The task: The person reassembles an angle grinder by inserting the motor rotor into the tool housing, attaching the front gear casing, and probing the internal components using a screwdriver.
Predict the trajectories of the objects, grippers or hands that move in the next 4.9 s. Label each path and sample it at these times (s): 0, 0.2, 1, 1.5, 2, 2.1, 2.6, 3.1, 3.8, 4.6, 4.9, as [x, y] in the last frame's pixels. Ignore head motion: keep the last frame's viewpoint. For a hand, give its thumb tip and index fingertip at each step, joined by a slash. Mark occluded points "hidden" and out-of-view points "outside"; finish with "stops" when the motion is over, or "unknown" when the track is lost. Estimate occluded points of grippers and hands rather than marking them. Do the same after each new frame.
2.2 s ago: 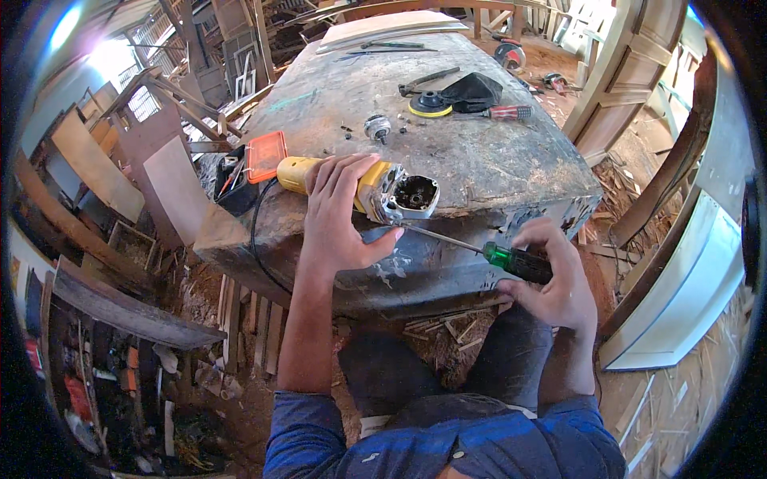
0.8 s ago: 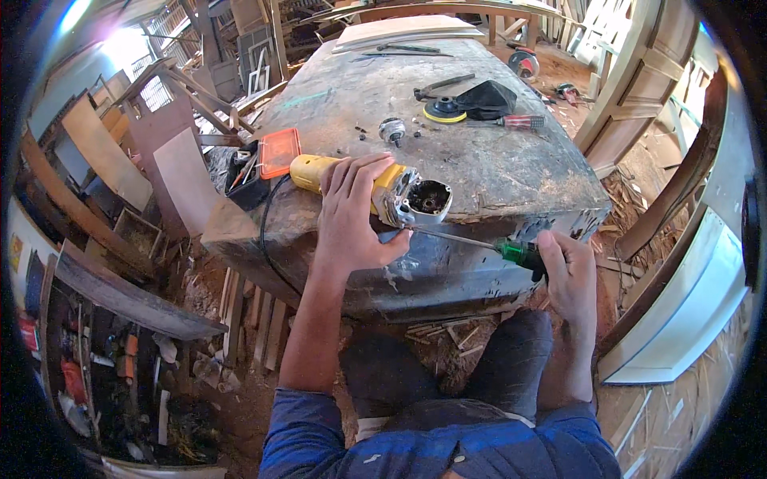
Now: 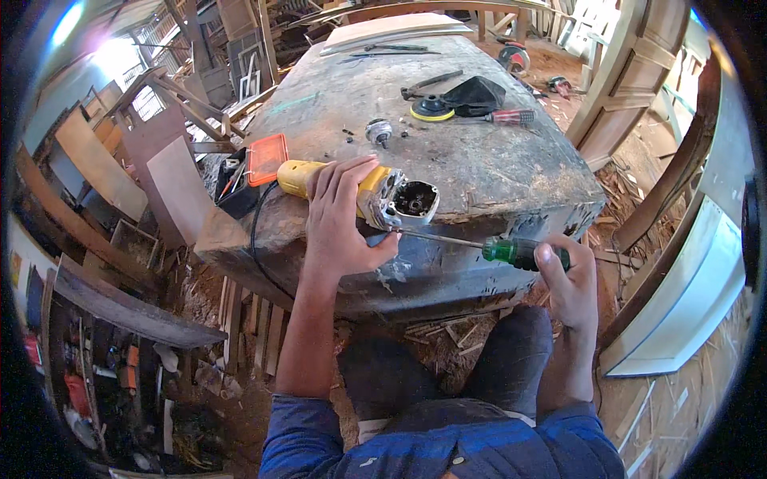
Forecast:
right hand: [531, 249]/[533, 248] [538, 250]/[537, 254] [530, 260]/[533, 252] [525, 257]/[532, 255] [520, 267]/[532, 253] [523, 267]/[533, 253] [519, 279]/[528, 264] [515, 275]/[525, 260] [523, 275]/[528, 263] [522, 270]/[528, 265] [516, 280]/[533, 255]

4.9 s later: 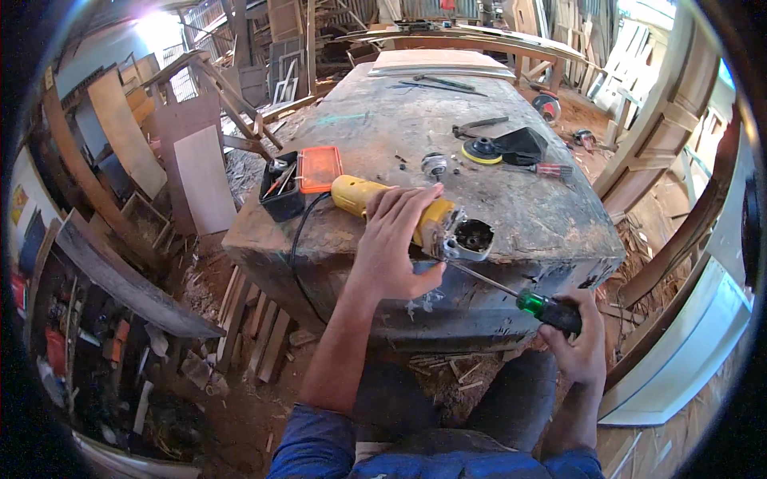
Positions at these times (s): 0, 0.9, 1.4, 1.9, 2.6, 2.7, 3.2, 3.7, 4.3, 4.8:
right hand: [547, 319]/[560, 298] [552, 318]/[565, 303] [550, 320]/[566, 304] [561, 314]/[566, 303] [550, 311]/[553, 309] [549, 311]/[552, 306] [543, 310]/[551, 303] [539, 319]/[548, 311] [534, 324]/[550, 283] [528, 330]/[535, 291]

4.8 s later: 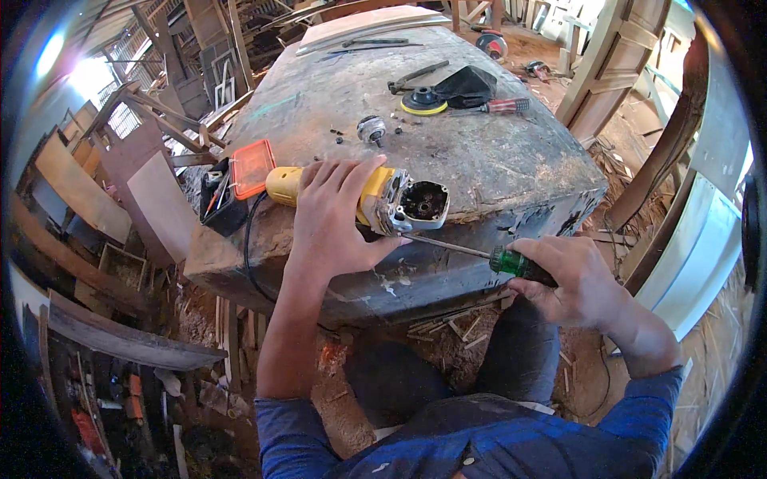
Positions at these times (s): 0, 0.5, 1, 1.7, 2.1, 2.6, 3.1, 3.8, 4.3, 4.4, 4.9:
green and black screwdriver: [497, 257] [494, 250] [519, 148] [504, 139] [504, 141] [516, 143] stops
small metal screw: hidden hidden hidden hidden hidden hidden hidden [462, 223] [428, 223] [427, 223] [452, 210]
left hand: [395, 232]/[385, 157] [394, 233]/[383, 155] [389, 226]/[373, 153] [403, 234]/[375, 156] [410, 224]/[367, 160] [398, 215]/[366, 161] [402, 214]/[366, 159] [405, 215]/[370, 161] stops
right hand: [514, 290]/[513, 246] [514, 272]/[515, 247] [529, 178]/[532, 156] [516, 155]/[527, 138] [492, 146]/[495, 129] [433, 152]/[430, 147] [447, 146]/[448, 140] [478, 232]/[480, 216] [444, 236]/[444, 221] [440, 236]/[441, 220] [467, 223]/[466, 207]

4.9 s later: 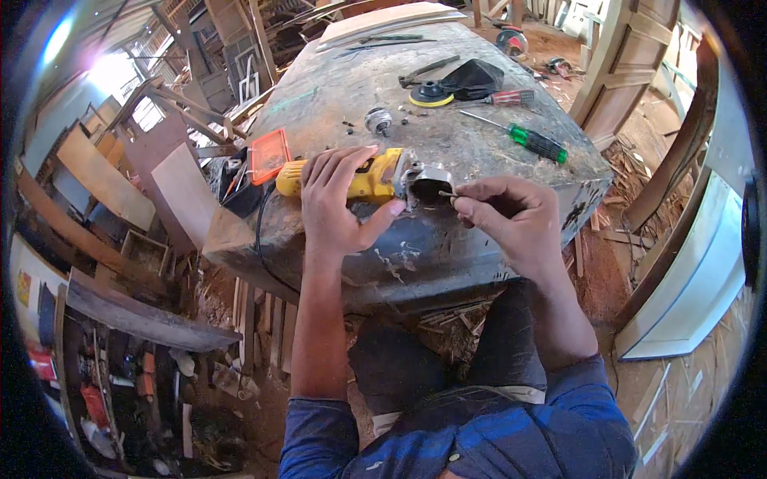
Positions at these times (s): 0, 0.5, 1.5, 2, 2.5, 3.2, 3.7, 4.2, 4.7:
green and black screwdriver: [516, 133] [516, 133] [516, 133] [516, 133] [514, 133] [523, 164] [513, 168] stops
small metal screw: [446, 194] [423, 147] [409, 158] stops
right hand: [460, 207]/[461, 192] [440, 152]/[437, 140] [415, 160]/[418, 159] [415, 152]/[423, 151] [514, 133]/[525, 115] [548, 190]/[555, 155] [541, 191]/[547, 158] [541, 190]/[546, 157] [541, 184]/[547, 155]

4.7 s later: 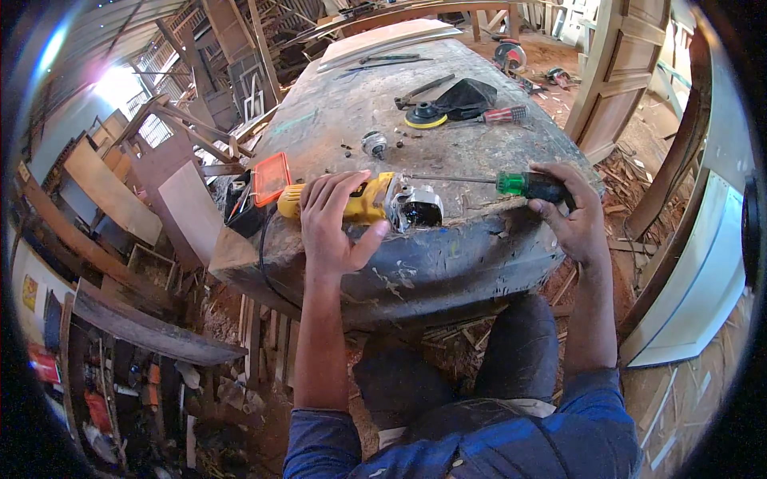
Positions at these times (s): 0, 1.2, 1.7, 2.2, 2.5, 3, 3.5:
right hand: [532, 200]/[537, 171] [526, 179]/[533, 175] [549, 173]/[541, 187] [549, 171]/[542, 186] [544, 178]/[542, 184] [550, 167]/[544, 181] [541, 180]/[542, 174]

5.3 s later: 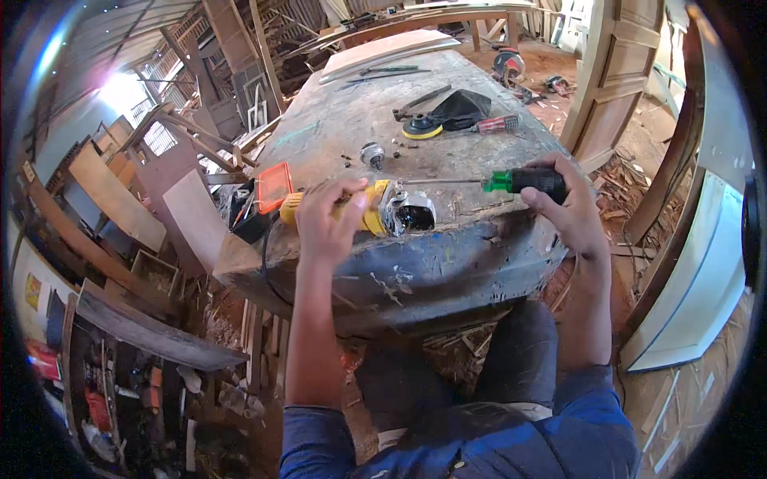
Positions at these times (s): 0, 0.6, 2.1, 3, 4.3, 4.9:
green and black screwdriver: [491, 181] [487, 177] [491, 197] [487, 190] [486, 197] [484, 190]
left hand: [371, 196]/[359, 181] [394, 175]/[399, 175] [396, 178]/[402, 170] [393, 180]/[400, 181] stops
right hand: [531, 180]/[531, 180] [529, 166]/[528, 172] [503, 209]/[509, 195] [502, 203]/[497, 175] [499, 202]/[495, 180] [500, 202]/[487, 180]

